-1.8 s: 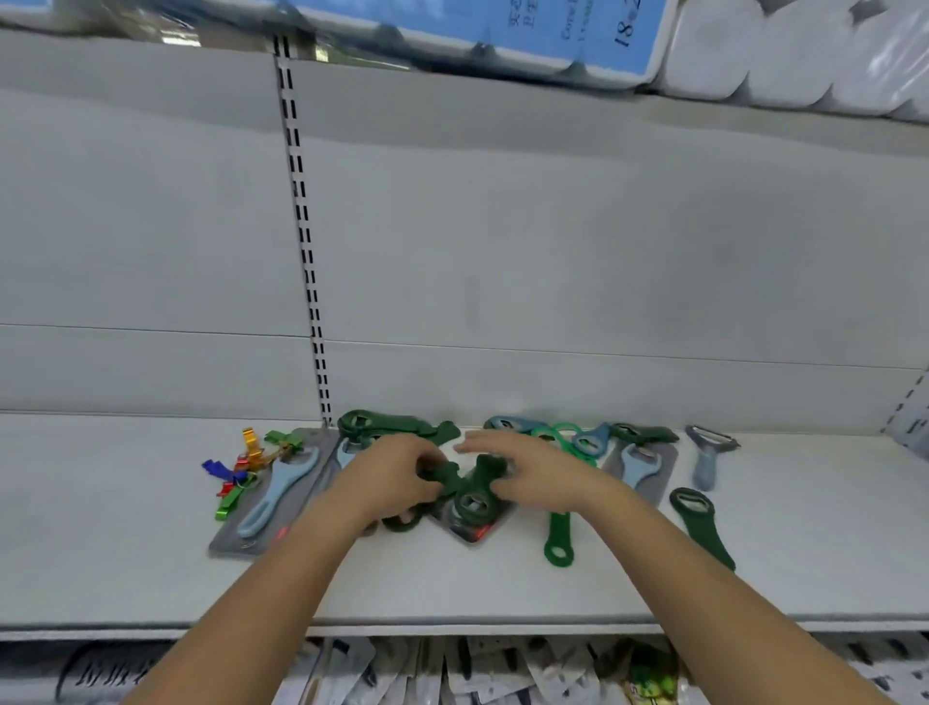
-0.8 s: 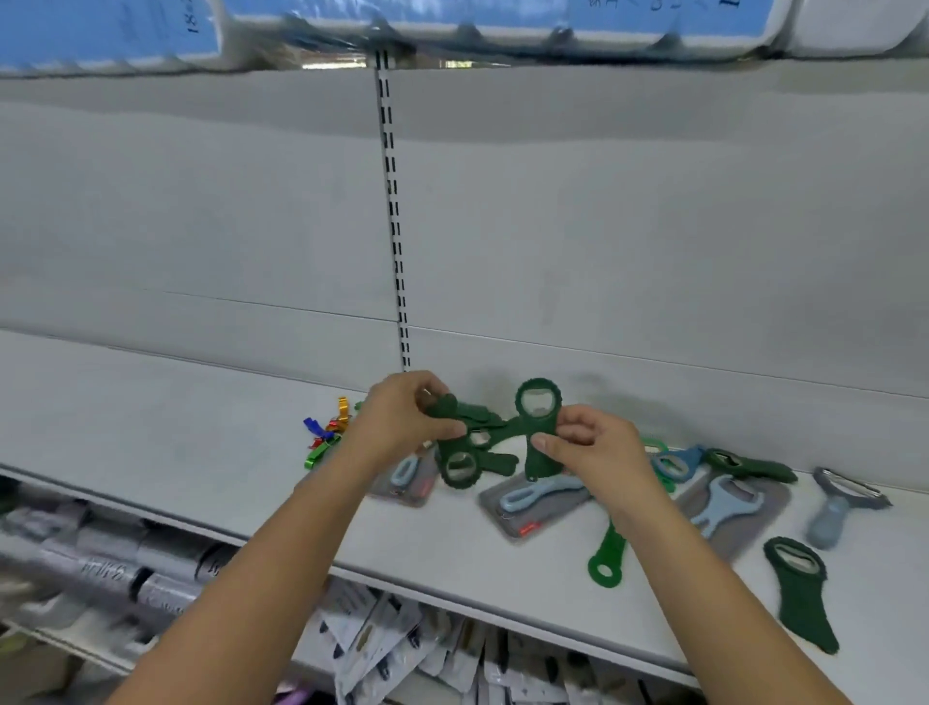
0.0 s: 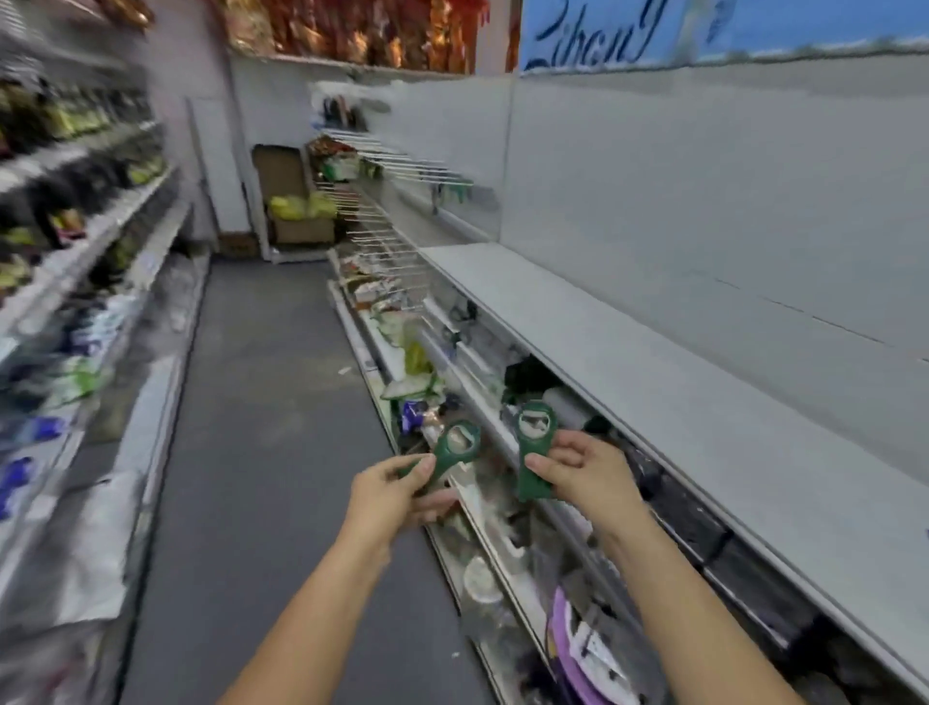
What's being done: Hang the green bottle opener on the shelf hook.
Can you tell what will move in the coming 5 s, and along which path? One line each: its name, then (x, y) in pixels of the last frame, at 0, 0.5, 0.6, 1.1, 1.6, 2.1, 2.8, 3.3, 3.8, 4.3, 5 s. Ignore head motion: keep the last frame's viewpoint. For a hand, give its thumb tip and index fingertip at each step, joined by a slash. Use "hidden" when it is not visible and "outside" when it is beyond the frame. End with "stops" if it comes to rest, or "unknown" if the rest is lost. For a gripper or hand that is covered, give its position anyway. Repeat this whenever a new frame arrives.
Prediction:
dark green bottle opener: (534, 449) (356, 370) (345, 351) (313, 284) (307, 232) (343, 213) (390, 207) (390, 201) (378, 172) (387, 170) (430, 173)
dark green bottle opener: (451, 452) (302, 380) (295, 359) (270, 282) (278, 235) (319, 204) (382, 199) (388, 199) (388, 196) stops
left hand: (435, 461)/(434, 460) (306, 397)/(292, 392) (298, 373)/(291, 362) (275, 292)/(268, 287) (280, 244)/(277, 242) (321, 213)/(319, 211) (383, 210)/(387, 208) (391, 213)/(395, 208) stops
right hand: (523, 464)/(538, 449) (353, 380)/(358, 371) (343, 358)/(346, 350) (315, 288)/(314, 281) (306, 236)/(311, 233) (342, 218)/(346, 218) (391, 218)/(395, 215) (392, 213)/(397, 211) (383, 185)/(390, 181) (394, 183)/(397, 181) (437, 182)/(439, 187)

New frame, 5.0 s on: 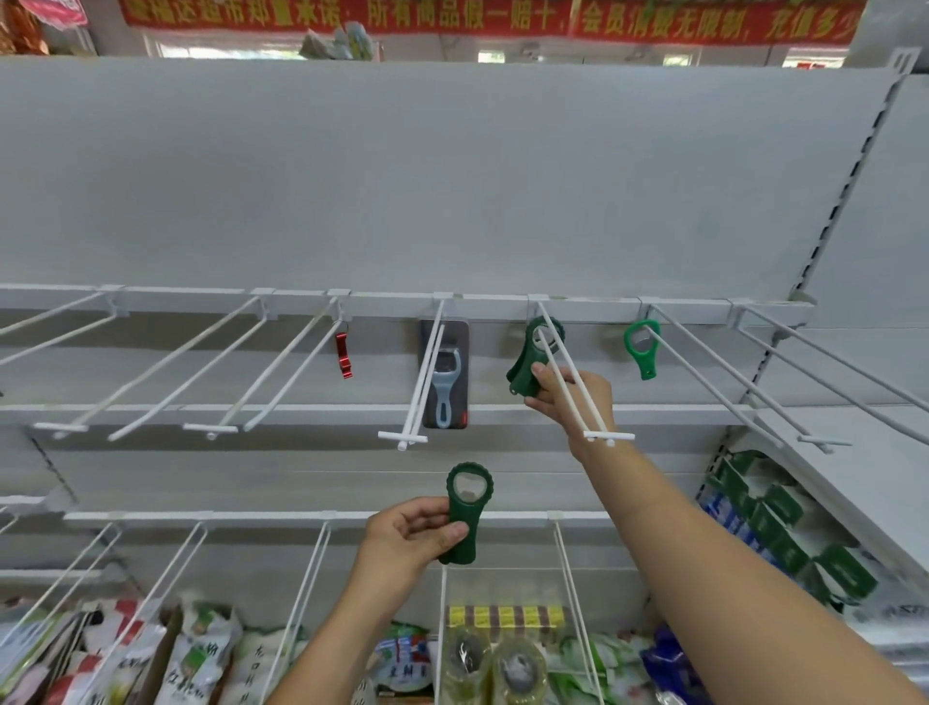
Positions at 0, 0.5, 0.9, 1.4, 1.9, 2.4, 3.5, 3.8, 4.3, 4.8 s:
dark green bottle opener: (464, 512) (488, 518) (512, 541) (601, 518) (594, 481) (543, 377) (592, 365) hidden hidden hidden
left hand: (460, 535)/(456, 506) (490, 537)/(482, 505) (511, 565)/(504, 529) (491, 574)/(485, 545) (494, 581)/(485, 552) (464, 564)/(462, 548) (856, 666)/(860, 621) outside outside outside
right hand: (534, 370)/(537, 378) (515, 485)/(498, 496) (517, 546)/(510, 538) (602, 527)/(593, 504) (592, 484)/(582, 472) (541, 386)/(546, 390) outside outside unknown

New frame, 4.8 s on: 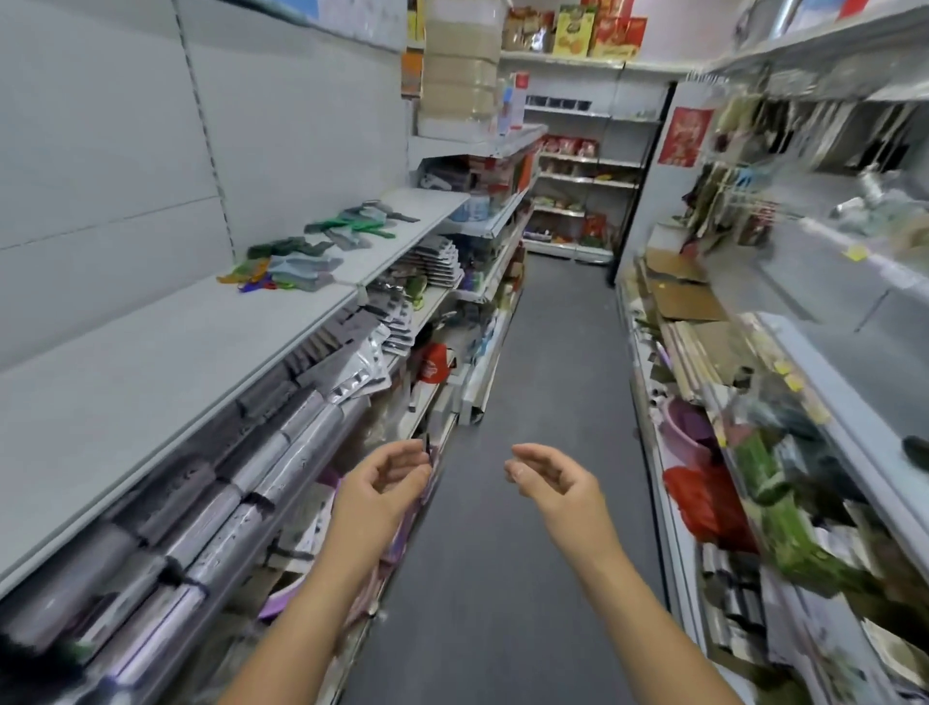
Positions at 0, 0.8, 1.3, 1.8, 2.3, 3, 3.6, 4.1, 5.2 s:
dark green bottle opener: hidden (319, 249) (319, 249) (319, 249) (321, 250) (320, 211) (313, 210) (288, 247) hidden
dark green bottle opener: hidden hidden hidden (294, 230) (296, 233) (299, 214) (303, 212) (303, 263) hidden
left hand: (428, 472)/(428, 450) (400, 238)/(396, 232) (348, 225)/(338, 218) (292, 239)/(272, 230) (306, 241)/(285, 235) (292, 211)/(289, 219) (302, 219)/(297, 211) (298, 259)/(266, 251) unknown
right hand: (513, 469)/(512, 454) (433, 240)/(428, 237) (377, 205)/(371, 202) (323, 220)/(310, 218) (331, 248)/(315, 243) (328, 207)/(324, 212) (325, 212)/(316, 212) (308, 248)/(293, 249) unknown

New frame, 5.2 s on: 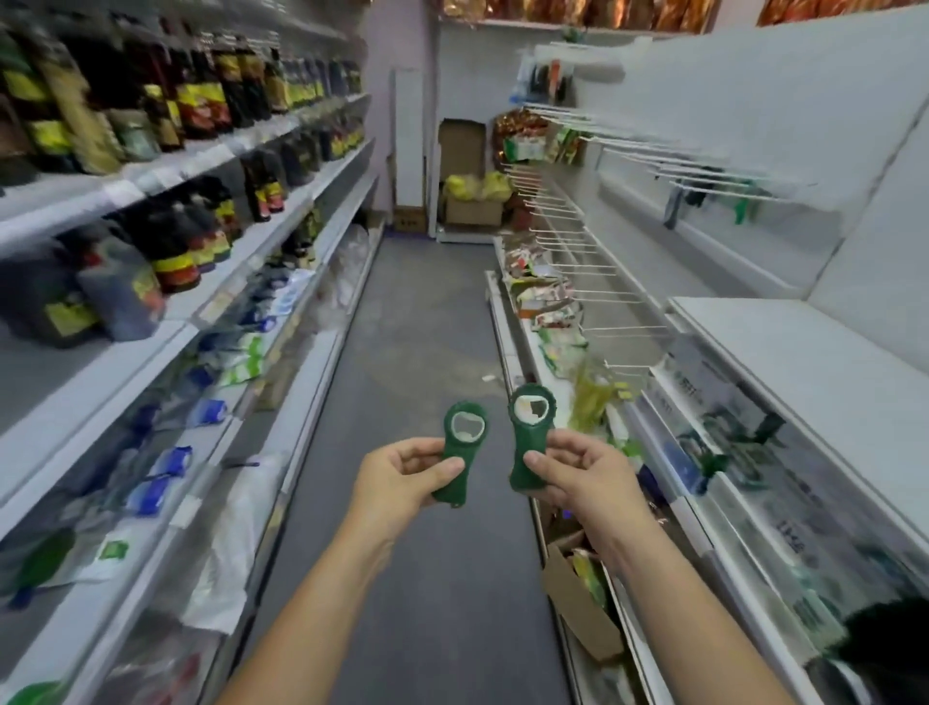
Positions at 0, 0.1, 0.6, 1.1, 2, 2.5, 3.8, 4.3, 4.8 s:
dark green bottle opener: (530, 436) (518, 386) (482, 258) (505, 211) (618, 210) (624, 198) (660, 173) (688, 175) (688, 175)
dark green bottle opener: (459, 454) (455, 400) (442, 265) (475, 213) (608, 207) (617, 208) stops
left hand: (458, 467)/(451, 449) (455, 416)/(447, 401) (442, 272)/(437, 265) (473, 220)/(472, 215) (602, 214)/(609, 209) (612, 215)/(621, 209) stops
right hand: (529, 461)/(531, 442) (516, 410)/(520, 394) (483, 275)/(485, 267) (504, 225)/(507, 220) (617, 223)/(621, 220) (621, 211)/(629, 209) (661, 184)/(665, 186) (684, 184)/(691, 195) (630, 208)/(628, 217)

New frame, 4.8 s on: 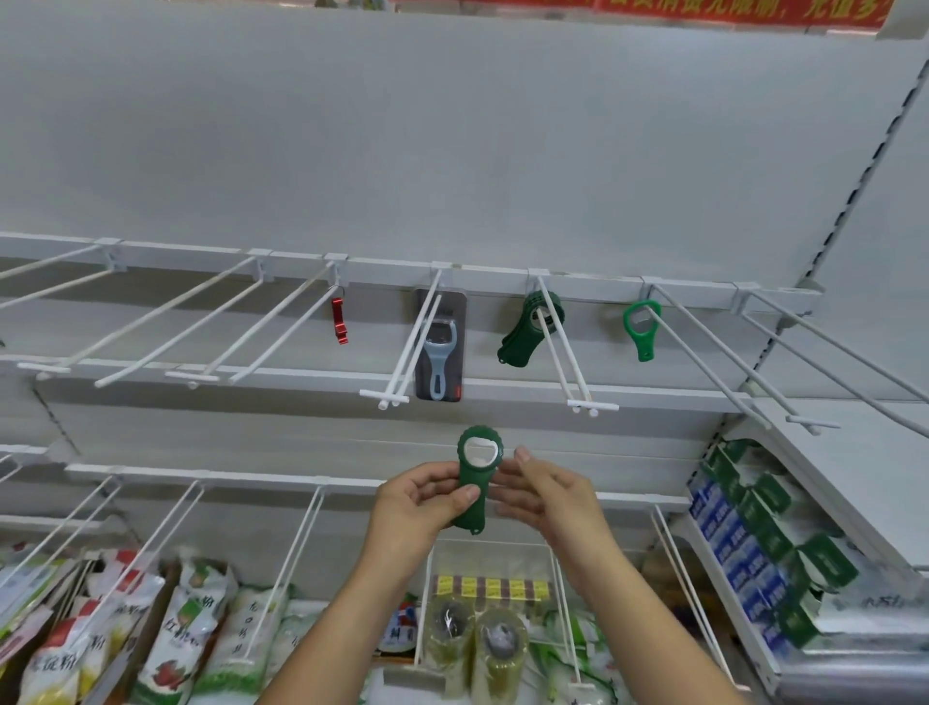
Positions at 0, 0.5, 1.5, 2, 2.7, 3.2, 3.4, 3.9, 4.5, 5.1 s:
dark green bottle opener: (475, 478) (502, 503) (574, 477) (561, 451) (576, 496) (573, 446) (562, 412) (532, 342) (543, 336) hidden
left hand: (473, 496)/(468, 469) (496, 520)/(491, 493) (489, 528)/(482, 502) (473, 535)/(468, 506) (482, 521)/(478, 496) (475, 527)/(472, 501) (470, 530)/(465, 505) (443, 513)/(441, 491) (585, 551)/(589, 525) outside
right hand: (514, 458)/(497, 468) (497, 531)/(498, 505) (567, 499)/(563, 478) (565, 467)/(561, 445) (573, 523)/(570, 491) (570, 467)/(566, 443) (557, 436)/(564, 426) (532, 358)/(538, 364) (643, 561)/(649, 544) outside

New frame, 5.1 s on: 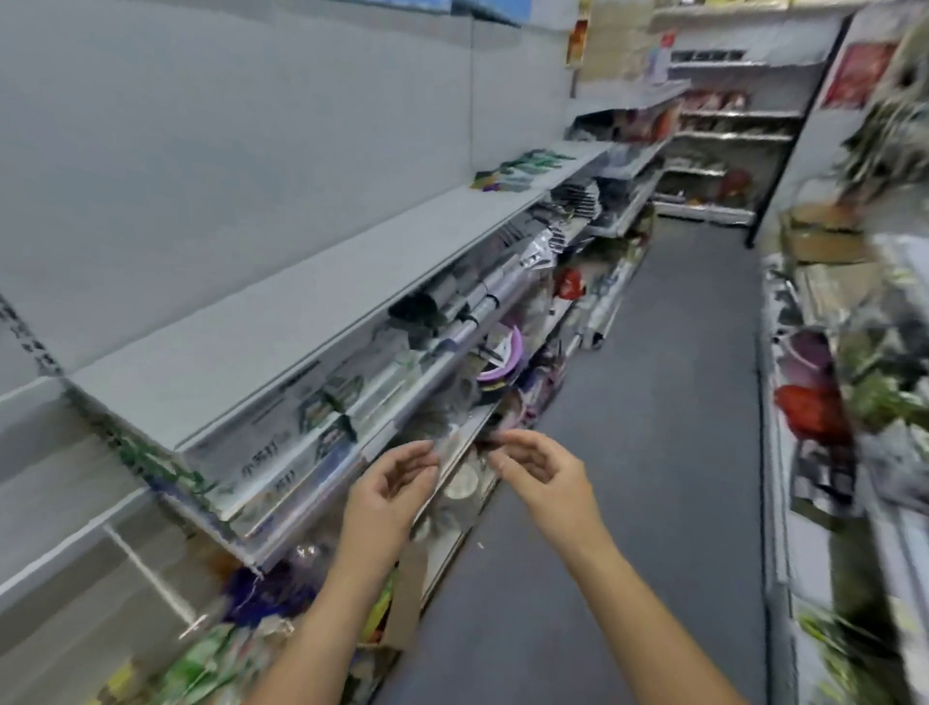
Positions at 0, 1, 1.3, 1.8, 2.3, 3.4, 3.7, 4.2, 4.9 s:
dark green bottle opener: hidden (501, 169) (501, 169) (501, 169) (501, 169) (501, 173) (505, 157) (520, 149) (520, 206)
dark green bottle opener: hidden (483, 173) (483, 173) (483, 173) (483, 173) (487, 170) (495, 154) (513, 162) (532, 231)
left hand: (435, 475)/(435, 449) (586, 253)/(586, 245) (593, 217)/(591, 210) (570, 160)/(566, 155) (527, 153)/(520, 148) (494, 164)/(491, 164) (500, 148)/(502, 147) (523, 158)/(516, 148) (544, 224)/(537, 218)
right hand: (492, 460)/(494, 442) (619, 252)/(622, 244) (618, 210)/(618, 205) (589, 163)/(587, 161) (544, 151)/(541, 149) (508, 165)/(501, 166) (513, 151)/(512, 155) (529, 149)/(523, 149) (532, 207)/(523, 204)

